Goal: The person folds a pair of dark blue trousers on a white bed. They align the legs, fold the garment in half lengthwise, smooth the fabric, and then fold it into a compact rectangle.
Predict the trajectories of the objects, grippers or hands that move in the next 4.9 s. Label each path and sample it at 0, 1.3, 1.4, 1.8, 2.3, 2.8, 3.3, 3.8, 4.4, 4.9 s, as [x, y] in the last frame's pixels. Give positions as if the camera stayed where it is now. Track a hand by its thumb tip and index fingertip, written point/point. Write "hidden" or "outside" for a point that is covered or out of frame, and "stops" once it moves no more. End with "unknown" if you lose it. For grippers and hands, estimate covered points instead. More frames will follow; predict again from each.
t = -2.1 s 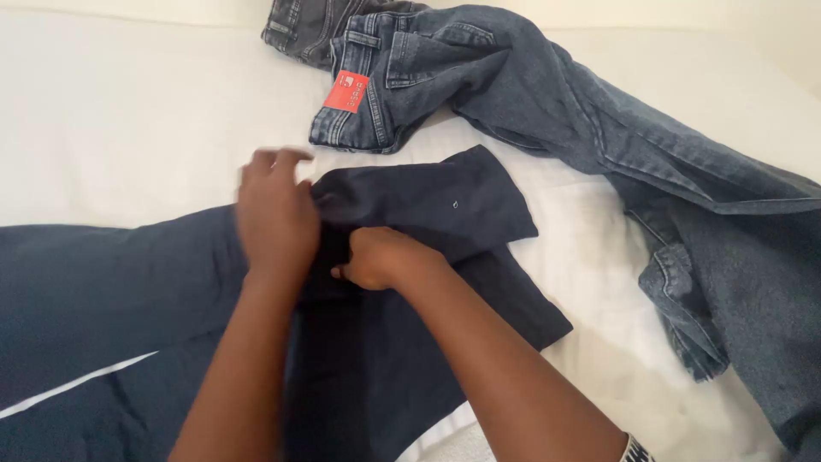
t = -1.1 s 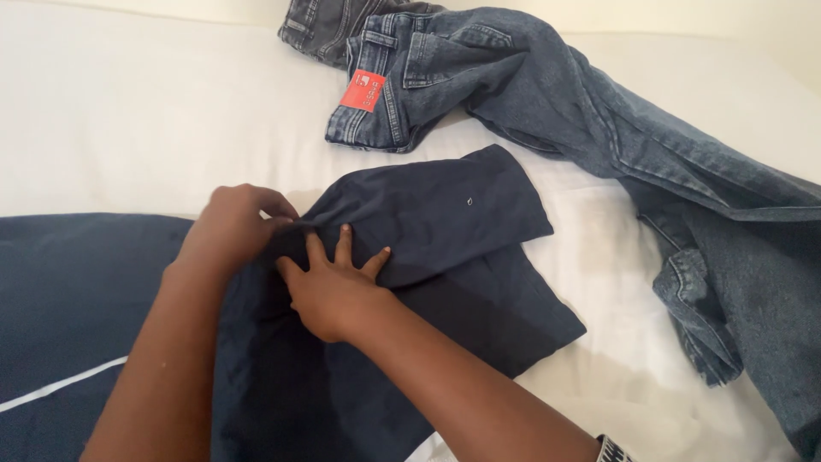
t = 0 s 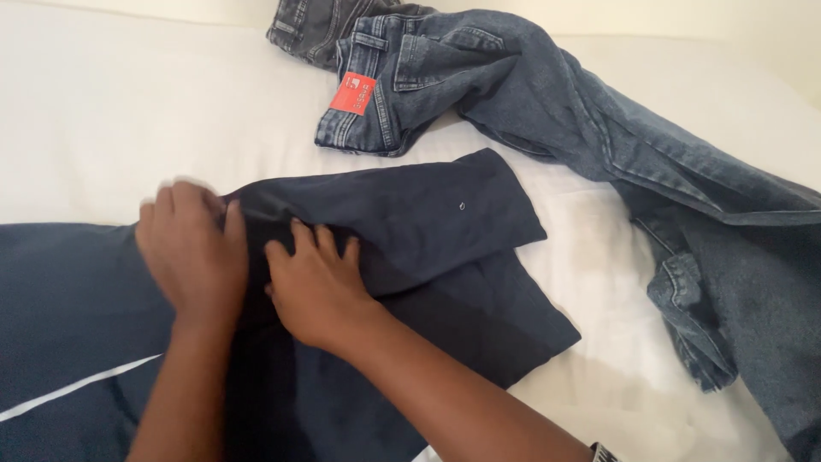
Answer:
dark blue trousers: [244, 327] [153, 330] [148, 331] [141, 330] [141, 336] [147, 350] [202, 321] [228, 317] [232, 313] [226, 321]
left hand: [234, 207]/[214, 198] [237, 274]/[234, 260] [236, 275]/[234, 261] [245, 285]/[226, 255] [256, 282]/[186, 237] [281, 277]/[231, 239] [379, 252]/[354, 215] [389, 238]/[371, 202] [391, 226]/[387, 189] [320, 245]/[296, 208]
right hand: [279, 305]/[276, 260] [245, 245]/[227, 224] [242, 241]/[230, 230] [236, 203]/[239, 198] [143, 291]/[140, 264] [357, 222]/[367, 177] [383, 249]/[364, 210] [486, 202]/[507, 167] [410, 209]/[408, 182] [450, 222]/[479, 185]

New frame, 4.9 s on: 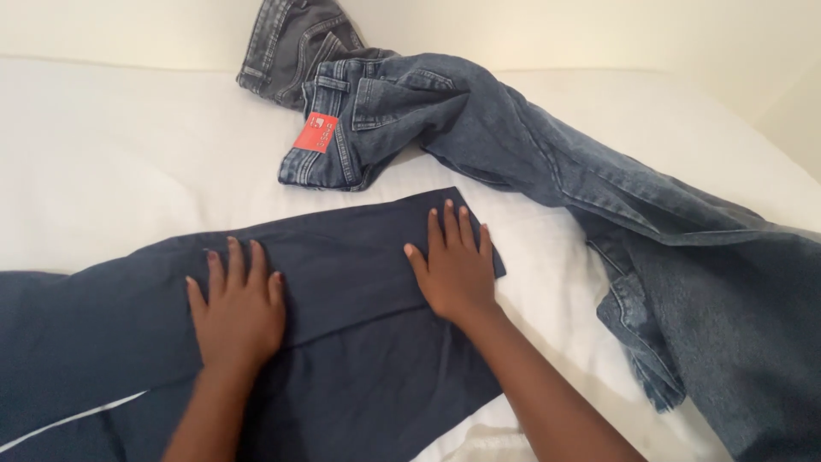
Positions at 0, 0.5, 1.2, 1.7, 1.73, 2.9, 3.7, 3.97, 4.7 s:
dark blue trousers: [180, 359] [190, 360] [211, 351] [211, 347] [209, 347] [211, 396] [208, 430] [205, 438] [148, 364]
left hand: [280, 276]/[255, 239] [366, 320]/[376, 290] [366, 310]/[357, 271] [341, 327]/[342, 297] [326, 319]/[330, 290] [232, 318]/[218, 273] [243, 328]/[233, 315] [263, 375]/[234, 354] [278, 283]/[276, 246]
right hand: [408, 247]/[436, 210] [438, 309]/[471, 265] [480, 295]/[488, 257] [494, 302]/[495, 261] [483, 291]/[484, 252] [381, 285]/[376, 264] [376, 323]/[365, 290] [396, 333]/[390, 301] [333, 250]/[331, 197]

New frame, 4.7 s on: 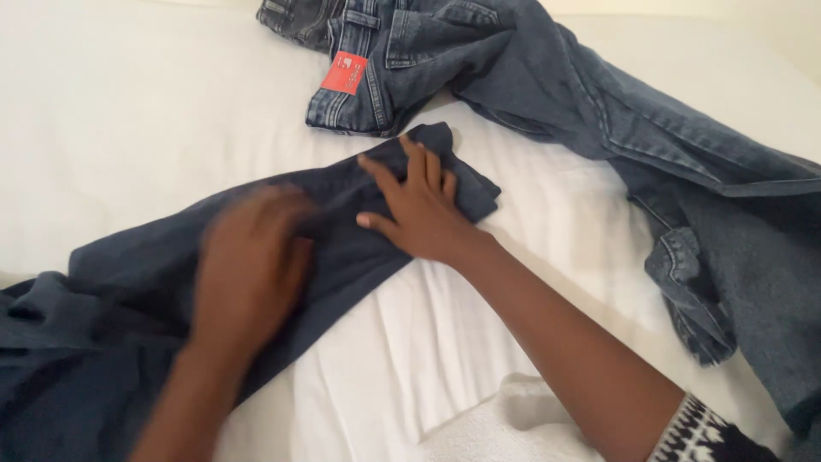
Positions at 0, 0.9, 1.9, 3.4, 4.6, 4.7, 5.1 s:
dark blue trousers: [173, 327] [253, 264] [274, 248] [254, 273] stops
left hand: [310, 248]/[309, 208] [412, 161]/[399, 139] [424, 193]/[419, 168] [358, 324]/[348, 261] [314, 274]/[301, 223] [303, 269]/[278, 218] [372, 236]/[362, 194]
right hand: [366, 217]/[366, 159] [443, 188]/[460, 147] [447, 178]/[473, 142] [489, 190]/[504, 186] [361, 257]/[360, 211] [392, 217]/[416, 166] [378, 243]/[372, 197]

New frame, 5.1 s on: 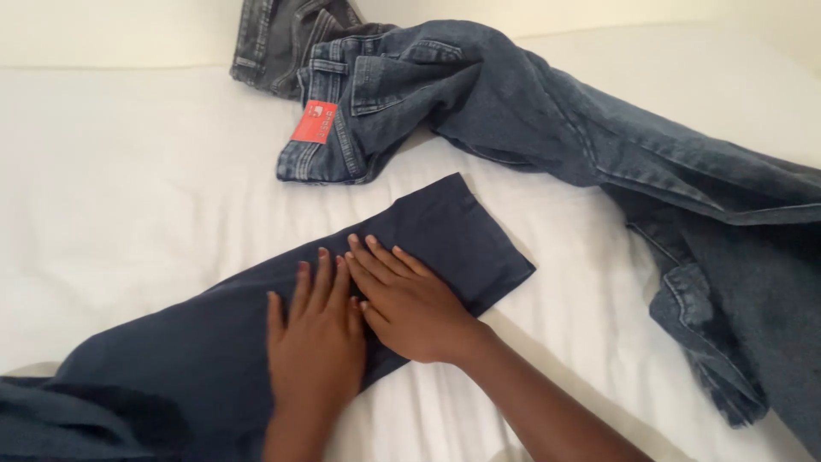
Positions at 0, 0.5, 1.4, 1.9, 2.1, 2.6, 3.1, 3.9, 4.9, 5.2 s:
dark blue trousers: [218, 366] [204, 379] [103, 440] outside outside outside outside outside outside outside
left hand: [354, 300]/[340, 253] [224, 356]/[184, 314] [90, 458]/[44, 427] outside outside outside outside outside outside outside
right hand: [361, 307]/[351, 254] [340, 318]/[351, 249] outside/[178, 360] outside outside/[16, 446] outside outside outside outside outside

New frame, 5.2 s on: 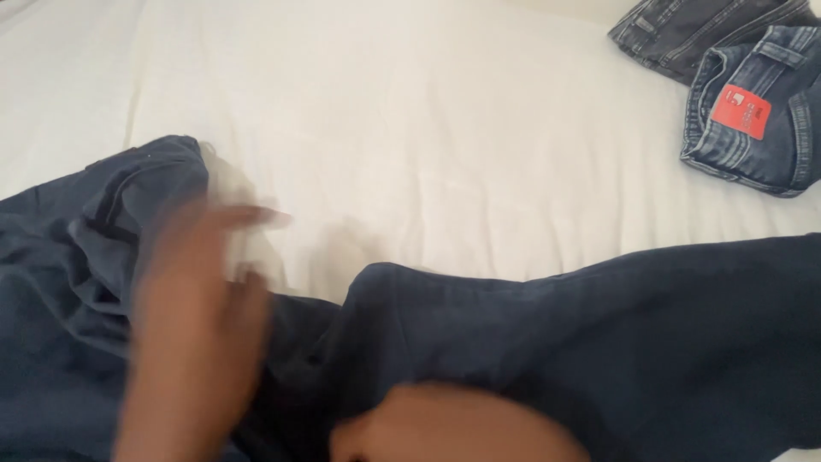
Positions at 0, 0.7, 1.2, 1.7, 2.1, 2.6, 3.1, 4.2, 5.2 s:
dark blue trousers: [346, 366] [364, 377] [372, 353] [365, 352] [366, 356] [378, 347] [350, 383] [367, 377] [376, 382]
left hand: [245, 277]/[253, 210] [320, 296]/[321, 288] [313, 262]/[296, 212] [326, 268]/[307, 221] [329, 277]/[300, 229] [326, 283]/[301, 236] [293, 283]/[256, 251] [465, 361]/[463, 295] [491, 358]/[465, 299]
right hand: outside [406, 345]/[409, 319] [409, 285]/[415, 224] [364, 349]/[394, 268] [396, 339]/[394, 306] outside/[307, 415] [376, 349]/[369, 324] [515, 371]/[568, 317] [523, 363]/[538, 287]

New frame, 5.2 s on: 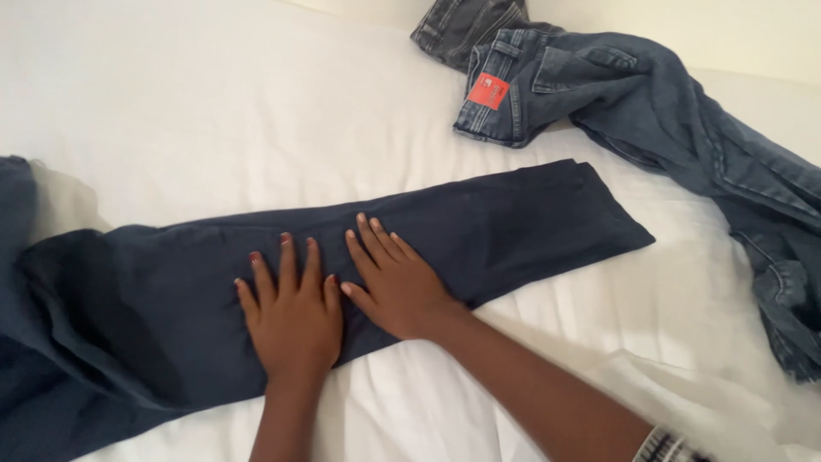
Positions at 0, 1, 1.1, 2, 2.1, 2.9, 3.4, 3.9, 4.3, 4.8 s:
dark blue trousers: [244, 308] [297, 303] [286, 308] [282, 304] [283, 308] [278, 305] [267, 298] [255, 294] [268, 289] [271, 299]
left hand: [329, 278]/[309, 243] [412, 264]/[394, 228] [388, 265]/[366, 232] [383, 262]/[360, 228] [382, 262]/[360, 228] [366, 289]/[353, 250] [233, 311]/[208, 274] [241, 315]/[218, 276] [177, 323]/[172, 289] [123, 280]/[9, 254]
right hand: [352, 278]/[360, 227] [517, 235]/[536, 194] [544, 228]/[568, 192] [408, 278]/[437, 232] [408, 280]/[436, 233] [387, 291]/[408, 248] [367, 269]/[394, 230] [274, 321]/[277, 272] [198, 308]/[220, 249] [171, 334]/[170, 284]

